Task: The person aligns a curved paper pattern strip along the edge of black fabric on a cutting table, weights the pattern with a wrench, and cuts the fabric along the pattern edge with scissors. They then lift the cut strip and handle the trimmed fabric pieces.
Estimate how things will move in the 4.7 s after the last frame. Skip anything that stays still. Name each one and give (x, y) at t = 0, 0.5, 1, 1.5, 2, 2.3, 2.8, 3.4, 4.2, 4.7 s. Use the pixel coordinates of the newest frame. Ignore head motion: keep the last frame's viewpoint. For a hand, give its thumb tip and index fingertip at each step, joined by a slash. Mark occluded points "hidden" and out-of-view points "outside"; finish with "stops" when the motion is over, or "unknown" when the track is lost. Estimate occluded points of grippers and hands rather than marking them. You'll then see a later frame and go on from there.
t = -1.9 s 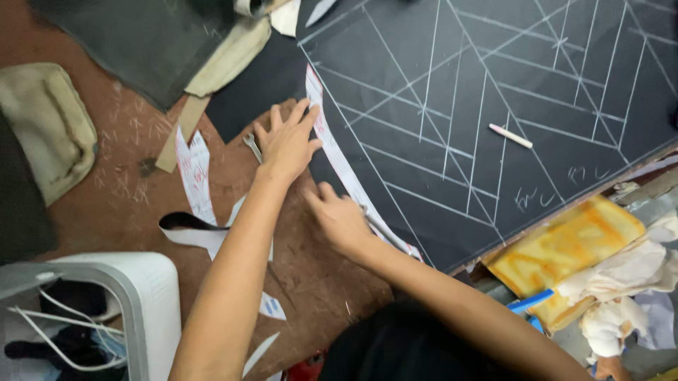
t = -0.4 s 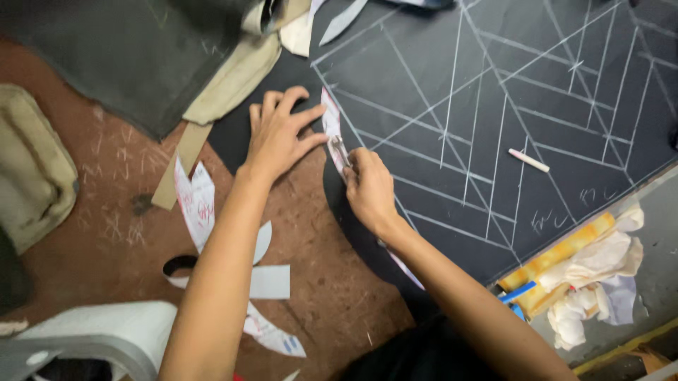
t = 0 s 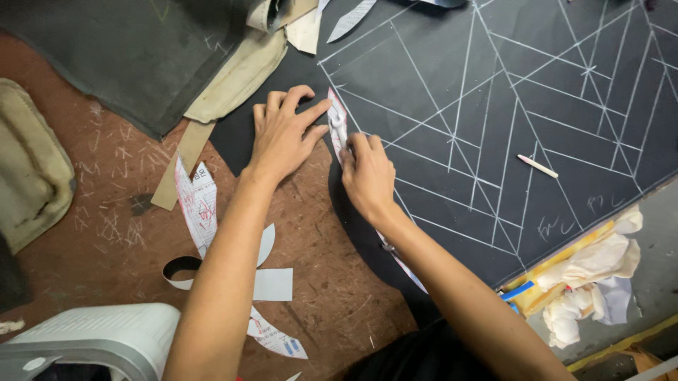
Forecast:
curved white paper pattern strip: (341, 157) (367, 202) (367, 202) (369, 213) (366, 209) (365, 206) stops
left hand: (326, 132)/(330, 105) (326, 133)/(328, 105) (365, 227)/(360, 205) (396, 289)/(385, 261) (399, 288)/(389, 259) (398, 284)/(385, 255) (405, 293)/(404, 270) (411, 310)/(407, 279) stops
right hand: (344, 151)/(350, 145) (390, 181)/(395, 176) (449, 270)/(455, 261) (446, 288)/(451, 273) (443, 288)/(446, 272) (444, 284)/(446, 271) (444, 279)/(447, 268) (451, 292)/(458, 276) (445, 289)/(457, 273) (451, 275)/(459, 270)

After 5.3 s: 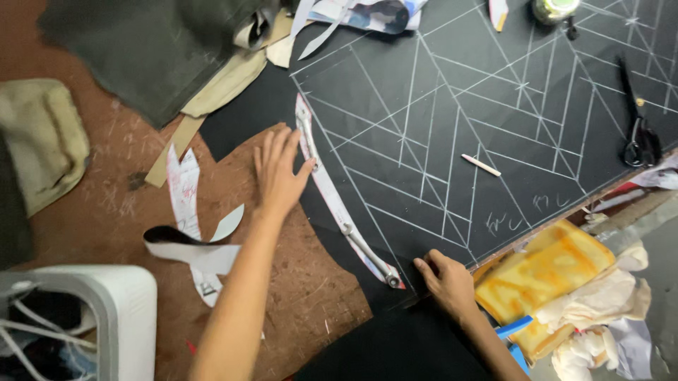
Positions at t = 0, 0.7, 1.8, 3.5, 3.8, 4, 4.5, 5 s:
large black scissors: (638, 119) (638, 119) (638, 119) (638, 119) (634, 187) (579, 233) (470, 360) (444, 343)
left hand: (313, 162)/(298, 133) (306, 157)/(296, 115) (307, 170)/(292, 140) (372, 305)/(360, 293) (373, 310)/(363, 300) (376, 309)/(369, 300) (384, 309)/(376, 294) (386, 310)/(377, 294)
right hand: (417, 260)/(427, 265) (418, 264)/(428, 269) (421, 266)/(430, 270) (599, 129)/(596, 124) (619, 170)/(625, 168) (591, 248)/(606, 250) outside/(496, 374) outside/(464, 374)

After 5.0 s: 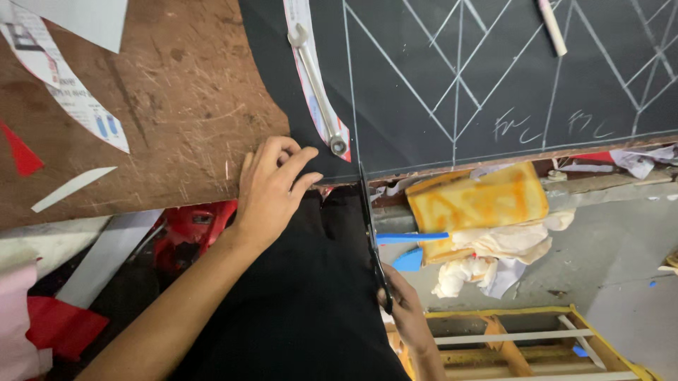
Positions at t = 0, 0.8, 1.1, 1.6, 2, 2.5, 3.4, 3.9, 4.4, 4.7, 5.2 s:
large black scissors: (373, 239) (366, 224) (366, 214) (367, 213) (392, 204) (415, 182) (370, 197) (363, 196) (404, 185) (418, 174) (406, 171)
black fabric with chalk lines: (509, 58) (509, 58) (509, 58) (509, 58) (509, 58) (509, 58) (509, 58) (509, 58) (490, 25) (489, 15) (484, 2)
left hand: (318, 177)/(314, 152) (319, 178)/(315, 151) (318, 179)/(315, 152) (318, 179)/(319, 136) (321, 177)/(325, 134) (319, 175)/(323, 131) stops
right hand: (378, 292)/(375, 266) (368, 276)/(366, 251) (369, 269)/(367, 245) (375, 268)/(371, 244) (430, 252)/(412, 231) (467, 218)/(442, 204) (386, 256)/(381, 232) (372, 254)/(370, 234) (459, 232)/(433, 211) (479, 207)/(456, 196) (463, 222)/(444, 201)

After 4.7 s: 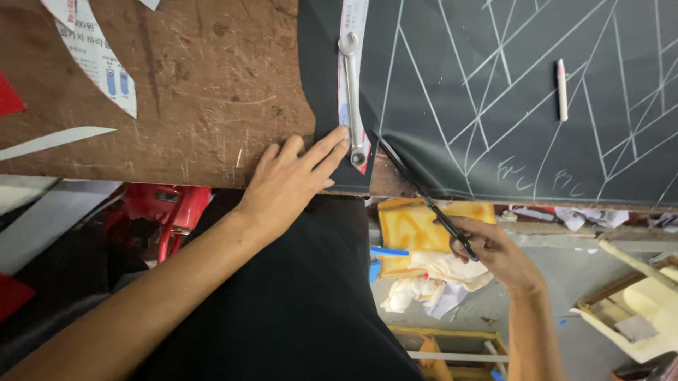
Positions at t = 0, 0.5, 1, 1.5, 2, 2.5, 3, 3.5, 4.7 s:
large black scissors: (428, 201) (417, 197) (401, 198) (385, 192) (369, 183) (361, 171) (361, 150) (362, 134) (365, 87)
black fabric with chalk lines: (535, 83) (534, 72) (535, 66) (543, 56) (556, 34) (566, 28) (568, 24) (575, 6) outside
left hand: (325, 184)/(341, 141) (325, 184)/(341, 142) (325, 184)/(341, 141) (324, 184)/(340, 142) (325, 179)/(339, 143) (327, 181)/(337, 151) (316, 178)/(338, 150) (316, 167)/(340, 142) (344, 26)/outside
right hand: (465, 239)/(442, 224) (446, 249)/(431, 226) (415, 248)/(402, 231) (397, 246)/(385, 228) (373, 241)/(362, 223) (358, 227)/(352, 206) (356, 206)/(353, 186) (355, 193)/(352, 174) (358, 143)/(352, 130)

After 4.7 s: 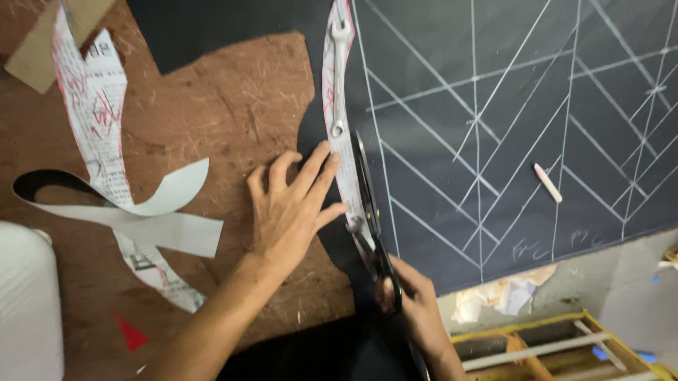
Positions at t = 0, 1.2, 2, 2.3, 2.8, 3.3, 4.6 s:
large black scissors: (373, 224) (363, 202) (347, 186) (343, 172) (339, 157) (368, 146) (372, 99)
left hand: (344, 208)/(333, 157) (327, 144)/(319, 44) stops
right hand: (383, 282)/(374, 259) (370, 261)/(361, 238) (347, 241)/(339, 223) (335, 234)/(329, 216) (327, 219)/(317, 200) (375, 205)/(363, 189) (385, 163)/(372, 150)

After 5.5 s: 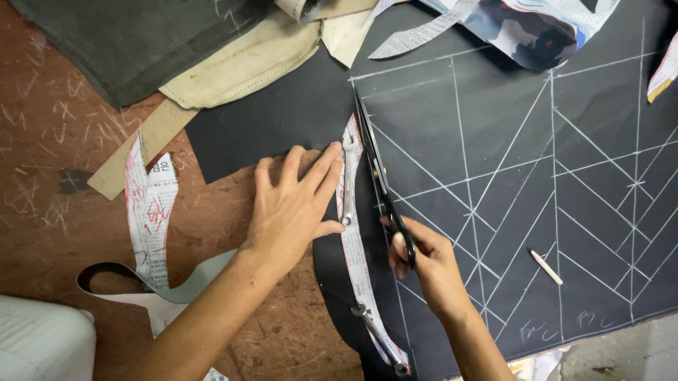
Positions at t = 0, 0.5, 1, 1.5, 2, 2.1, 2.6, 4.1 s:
large black scissors: (381, 178) (387, 185) (458, 369) outside outside outside (468, 374) (456, 373)
left hand: (340, 229)/(336, 157) (339, 228)/(337, 154) (331, 288)/(327, 263) (344, 378)/(352, 360) outside outside outside outside
right hand: (396, 234)/(382, 221) (405, 244)/(389, 230) outside outside outside outside outside outside

